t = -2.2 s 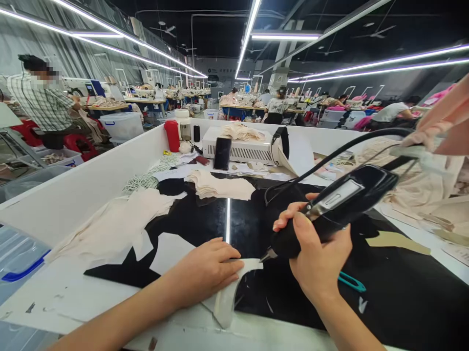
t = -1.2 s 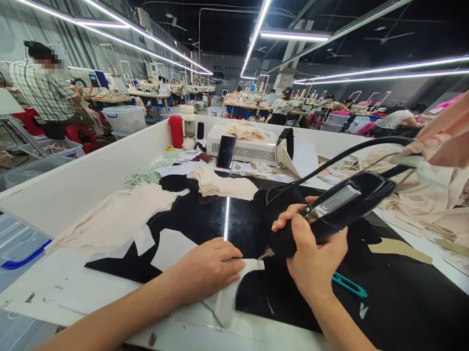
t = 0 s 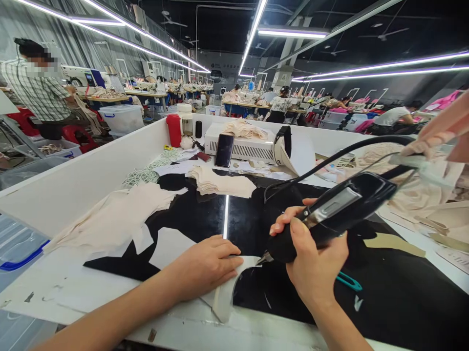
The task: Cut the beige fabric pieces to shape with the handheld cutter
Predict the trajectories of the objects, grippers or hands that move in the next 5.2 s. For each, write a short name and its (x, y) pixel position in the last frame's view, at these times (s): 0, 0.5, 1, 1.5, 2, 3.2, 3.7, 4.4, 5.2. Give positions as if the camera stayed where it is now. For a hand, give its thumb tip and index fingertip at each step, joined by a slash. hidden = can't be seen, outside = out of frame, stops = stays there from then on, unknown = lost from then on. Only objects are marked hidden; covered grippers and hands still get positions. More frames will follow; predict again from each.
black handheld electric cutter: (331, 214) (348, 230) (353, 240) (354, 248) (328, 218) (328, 234) (319, 220) (318, 218) (311, 214)
beige fabric piece: (220, 275) (204, 251) (203, 250) (203, 252) (206, 252) (208, 257) stops
left hand: (238, 270)/(243, 265) (215, 270)/(238, 266) (218, 270)/(234, 272) (243, 318)/(245, 275) (245, 322)/(246, 275) (236, 329)/(239, 286) (236, 340)/(241, 290) (241, 347)/(245, 294) (240, 323)/(243, 288)
right hand: (287, 213)/(304, 206) (290, 228)/(316, 215) (285, 237)/(314, 226) (283, 244)/(309, 231) (274, 219)/(296, 209) (269, 235)/(290, 221) (266, 224)/(289, 211) (266, 219)/(287, 209) (263, 219)/(282, 207)

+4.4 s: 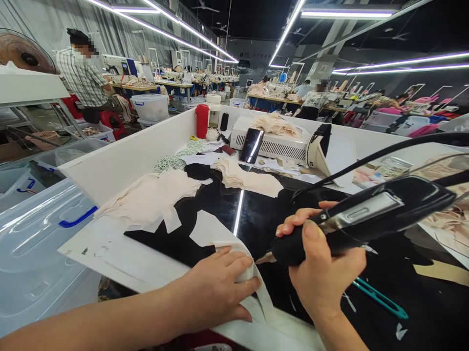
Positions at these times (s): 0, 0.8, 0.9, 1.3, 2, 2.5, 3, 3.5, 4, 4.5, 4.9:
black handheld electric cutter: (361, 219) (352, 214) (349, 214) (367, 215) (361, 230) (361, 230) (359, 229) (354, 232) (345, 228) (334, 218) (337, 213)
beige fabric piece: (229, 246) (229, 244) (234, 245) (226, 244) (226, 240) (220, 246) (222, 239) stops
left hand: (251, 326)/(259, 282) (254, 305)/(259, 276) (240, 277)/(247, 270) (219, 259)/(225, 257) (220, 260)/(224, 259) (248, 281)/(243, 288) (239, 272)/(245, 270) (240, 275)/(245, 270) (239, 273)/(245, 269) (240, 273)/(246, 269) (238, 277)/(245, 274)
right hand: (299, 213)/(322, 207) (295, 212)/(315, 205) (293, 210)/(314, 203) (307, 213)/(325, 204) (297, 228)/(314, 215) (296, 227)/(314, 216) (297, 230)/(313, 216) (300, 231)/(316, 217) (298, 220)/(318, 211) (287, 214)/(309, 205) (288, 212)/(310, 202)

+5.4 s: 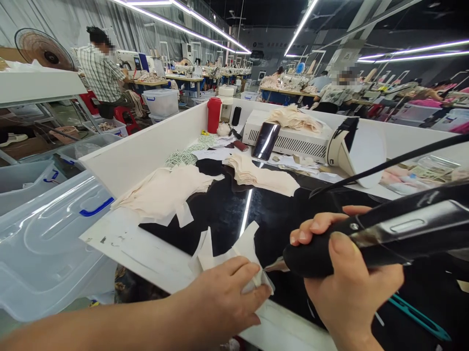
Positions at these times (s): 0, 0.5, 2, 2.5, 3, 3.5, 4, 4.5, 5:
black handheld electric cutter: (392, 232) (392, 235) (391, 241) (399, 239) (392, 235) (376, 225) (357, 214) (343, 205) (402, 195)
beige fabric piece: (234, 257) (243, 255) (257, 290) (237, 290) stops
left hand: (266, 316)/(269, 283) (256, 288)/(259, 272) (265, 310)/(260, 290) (247, 264)/(252, 259) (240, 294)/(252, 269) (241, 293)/(252, 268) (241, 293)/(253, 269) (240, 292)/(252, 269) (254, 269)/(256, 263)
right hand: (319, 224)/(345, 212) (322, 227)/(345, 214) (321, 228)/(347, 216) (320, 230)/(341, 219) (302, 227)/(334, 220) (298, 219)/(328, 215) (290, 210)/(315, 208) (286, 204)/(307, 201) (344, 202)/(360, 196)

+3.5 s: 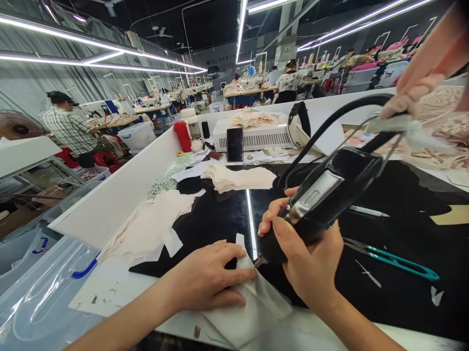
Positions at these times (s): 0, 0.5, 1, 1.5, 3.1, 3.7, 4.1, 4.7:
black handheld electric cutter: (322, 200) (309, 195) (298, 189) (338, 165) (441, 159) stops
beige fabric piece: (248, 302) (248, 302) (248, 302) (245, 303) (247, 309) (250, 320) (247, 321) (245, 320)
teal thread snips: (394, 260) (394, 260) (394, 260) (394, 260) (312, 300) (295, 308) (293, 310) (288, 308)
left hand: (250, 306)/(256, 274) (251, 306)/(257, 275) (249, 305)/(256, 276) (257, 275)/(259, 268) (289, 302)/(270, 293) (289, 318)/(278, 309) (283, 318)/(275, 309) (276, 313)/(274, 309)
right hand: (266, 215)/(288, 203) (259, 208)/(278, 199) (255, 203)/(271, 194) (299, 186)/(314, 175) (326, 305)/(296, 309) (303, 310)/(273, 307) (295, 310)/(269, 311) (288, 305)/(265, 316)

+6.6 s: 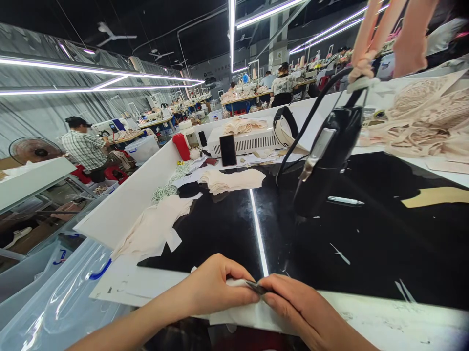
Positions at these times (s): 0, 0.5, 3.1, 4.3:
beige fabric piece: (238, 309) (239, 314) (226, 240) (234, 183)
left hand: (257, 300)/(259, 303) (263, 306)/(262, 313) (230, 222)/(233, 222) (220, 188)/(224, 186)
right hand: (261, 289)/(255, 307) (261, 293)/(260, 315) unknown

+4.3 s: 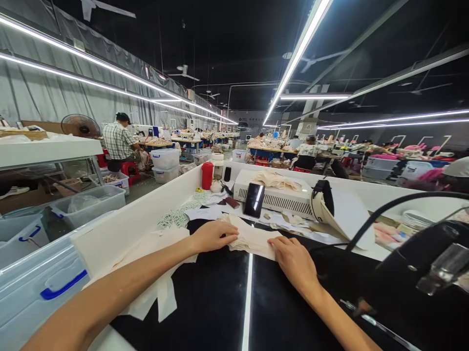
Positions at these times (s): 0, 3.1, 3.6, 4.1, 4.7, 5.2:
beige fabric piece: (251, 237) (259, 244) stops
beige fabric piece: hidden outside (220, 348) outside (239, 348) outside
left hand: (237, 238)/(240, 237) (244, 320)/(233, 308) (237, 306)/(229, 310) (241, 335)/(242, 337) (216, 349)/(209, 349) outside

